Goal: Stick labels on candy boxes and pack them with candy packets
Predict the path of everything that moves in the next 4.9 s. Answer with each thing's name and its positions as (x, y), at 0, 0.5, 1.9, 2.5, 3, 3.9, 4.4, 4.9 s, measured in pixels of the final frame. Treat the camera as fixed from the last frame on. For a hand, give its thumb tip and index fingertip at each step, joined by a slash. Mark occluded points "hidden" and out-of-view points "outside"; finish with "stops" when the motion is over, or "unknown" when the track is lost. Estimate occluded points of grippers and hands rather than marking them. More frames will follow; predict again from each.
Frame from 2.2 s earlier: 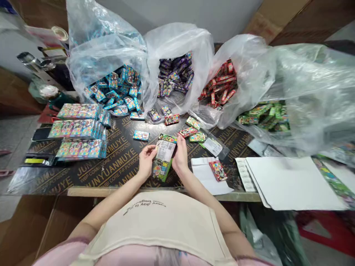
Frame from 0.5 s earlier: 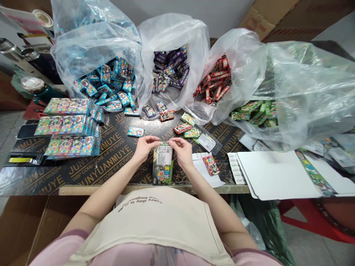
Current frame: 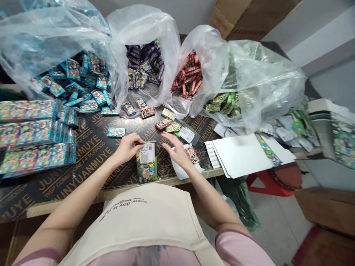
clear candy pack with green header: (147, 162) (150, 163) (147, 164) (129, 158) (138, 153) (135, 166) (129, 171) (128, 171)
left hand: (144, 145)/(146, 146) (144, 145)/(148, 144) (148, 145)/(143, 148) (135, 171)/(143, 158) (142, 156)/(145, 146) (139, 154)/(142, 153) (136, 154)/(135, 156) (139, 152)/(135, 155)
right hand: (165, 143)/(162, 137) (179, 148)/(179, 149) (149, 139)/(150, 134) (184, 146)/(183, 147) (187, 146)/(184, 147) (151, 150)/(148, 147) (133, 150)/(140, 151) (133, 149)/(141, 147)

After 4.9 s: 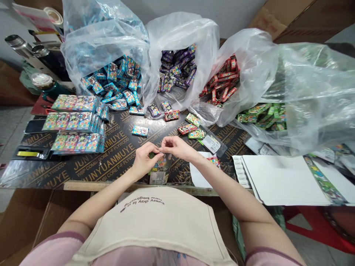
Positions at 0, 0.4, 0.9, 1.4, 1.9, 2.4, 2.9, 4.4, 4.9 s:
clear candy pack with green header: (159, 169) (152, 161) (74, 141) (73, 141) stops
clear candy pack with green header: (211, 143) (211, 143) (211, 143) (208, 140) (181, 123) (155, 155) (153, 158) (162, 163) (159, 165)
left hand: (163, 154)/(158, 156) (150, 161)/(151, 156) (84, 152)/(91, 142) (102, 143)/(96, 131) (165, 152)/(160, 134) (156, 147)/(167, 149) (157, 151)/(162, 149) (159, 141)/(159, 147) (160, 148)/(160, 148)
right hand: (158, 150)/(165, 149) (167, 139)/(167, 137) (178, 142)/(179, 136) (209, 147)/(208, 135) (195, 145)/(189, 136) (163, 139)/(167, 129) (160, 148)/(157, 134) (174, 143)/(170, 143) (171, 150)/(168, 147)

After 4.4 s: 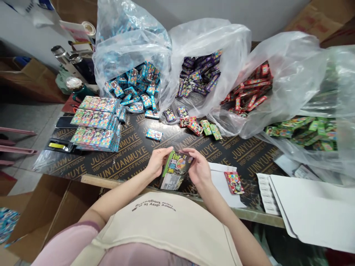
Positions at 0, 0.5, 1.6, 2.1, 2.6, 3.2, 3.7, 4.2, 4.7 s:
clear candy pack with green header: (175, 171) (172, 174) (164, 168) (154, 157) (152, 156) (151, 154) (151, 153) (147, 154) (143, 154)
blue candy box: (154, 134) (154, 134) (154, 134) (152, 134) (186, 152) (176, 154) (170, 154) hidden hidden
left hand: (173, 149)/(172, 155) (174, 156)/(174, 155) (154, 149)/(154, 149) (144, 157)/(144, 156) (161, 171)/(168, 150) (158, 164)/(164, 145) (156, 163)/(162, 144) (153, 163)/(165, 149) (154, 163)/(161, 154)
right hand: (189, 152)/(184, 151) (185, 160)/(182, 156) (172, 173)/(176, 154) (157, 139)/(156, 132) (185, 145)/(188, 136) (177, 163)/(175, 146) (173, 152)/(172, 136) (167, 119)/(170, 113) (175, 129)/(176, 121)

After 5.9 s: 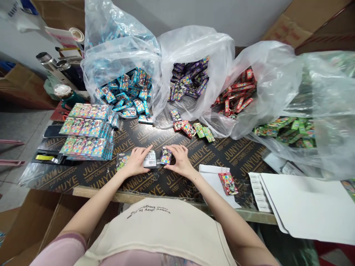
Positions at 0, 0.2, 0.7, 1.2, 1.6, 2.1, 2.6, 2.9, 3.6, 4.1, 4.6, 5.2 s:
clear candy pack with green header: (139, 160) (141, 159) (143, 159) (137, 160) (140, 159) (143, 159) (143, 159) (140, 160) (140, 161) (142, 159) (155, 155) (171, 178)
red candy box: (189, 130) (189, 130) (189, 130) (175, 152) (170, 153) (165, 158) hidden hidden hidden hidden hidden hidden
green candy box: (209, 134) (209, 134) (209, 134) (209, 134) (209, 134) (209, 134) (202, 134) (168, 150) (163, 159) (171, 155) (166, 143) hidden
left hand: (147, 169)/(152, 146) (150, 169)/(153, 144) (152, 168)/(154, 143) (148, 168)/(151, 145) (151, 166)/(153, 142) (154, 167)/(156, 141) (161, 162)/(159, 144) (166, 149)/(165, 152) (171, 164)/(168, 164) (150, 169)/(154, 144) (163, 161)/(157, 140) (167, 153)/(168, 152)
right hand: (164, 166)/(165, 148) (161, 170)/(161, 150) (172, 147)/(174, 134) (181, 157)/(172, 142) (168, 161)/(172, 141) (165, 165)/(166, 146) (203, 141)/(204, 134) (170, 161)/(173, 149) (165, 173)/(166, 150) (169, 163)/(173, 147) (174, 155)/(181, 136) (184, 154)/(186, 149)

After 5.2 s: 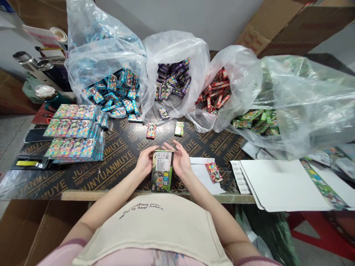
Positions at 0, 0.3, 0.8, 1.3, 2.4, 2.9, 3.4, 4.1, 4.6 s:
clear candy pack with green header: (162, 170) (164, 171) (166, 171) (167, 173) (166, 173) (164, 173) (163, 174) (152, 164) (150, 166)
left hand: (158, 148)/(158, 147) (161, 151)/(161, 150) (164, 152)/(163, 152) (166, 155)/(170, 155) (167, 156)/(167, 156) (164, 156)/(162, 155) (168, 156)/(163, 157) (151, 176)/(164, 165) (173, 173)/(175, 163)
right hand: (173, 147)/(175, 143) (173, 151)/(172, 149) (173, 151)/(173, 151) (195, 155)/(193, 148) (211, 154)/(210, 157) (164, 153)/(170, 153) (165, 154)/(168, 148) (216, 162)/(215, 161) (209, 164)/(212, 165)

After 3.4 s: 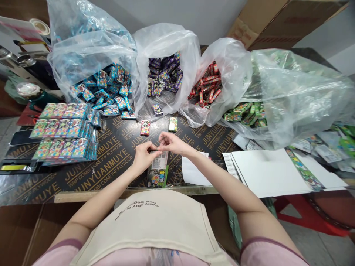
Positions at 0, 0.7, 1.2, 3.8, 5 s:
clear candy pack with green header: (158, 169) (147, 161) (144, 162) (152, 169) (152, 171)
left hand: (162, 152)/(157, 153) (146, 173)/(159, 161) (168, 168)/(169, 158) (154, 152)/(154, 150) (154, 158)/(149, 156)
right hand: (158, 150)/(161, 144) (209, 155)/(207, 154) (202, 157)/(205, 158) (179, 151)/(174, 143) (150, 152)/(155, 154)

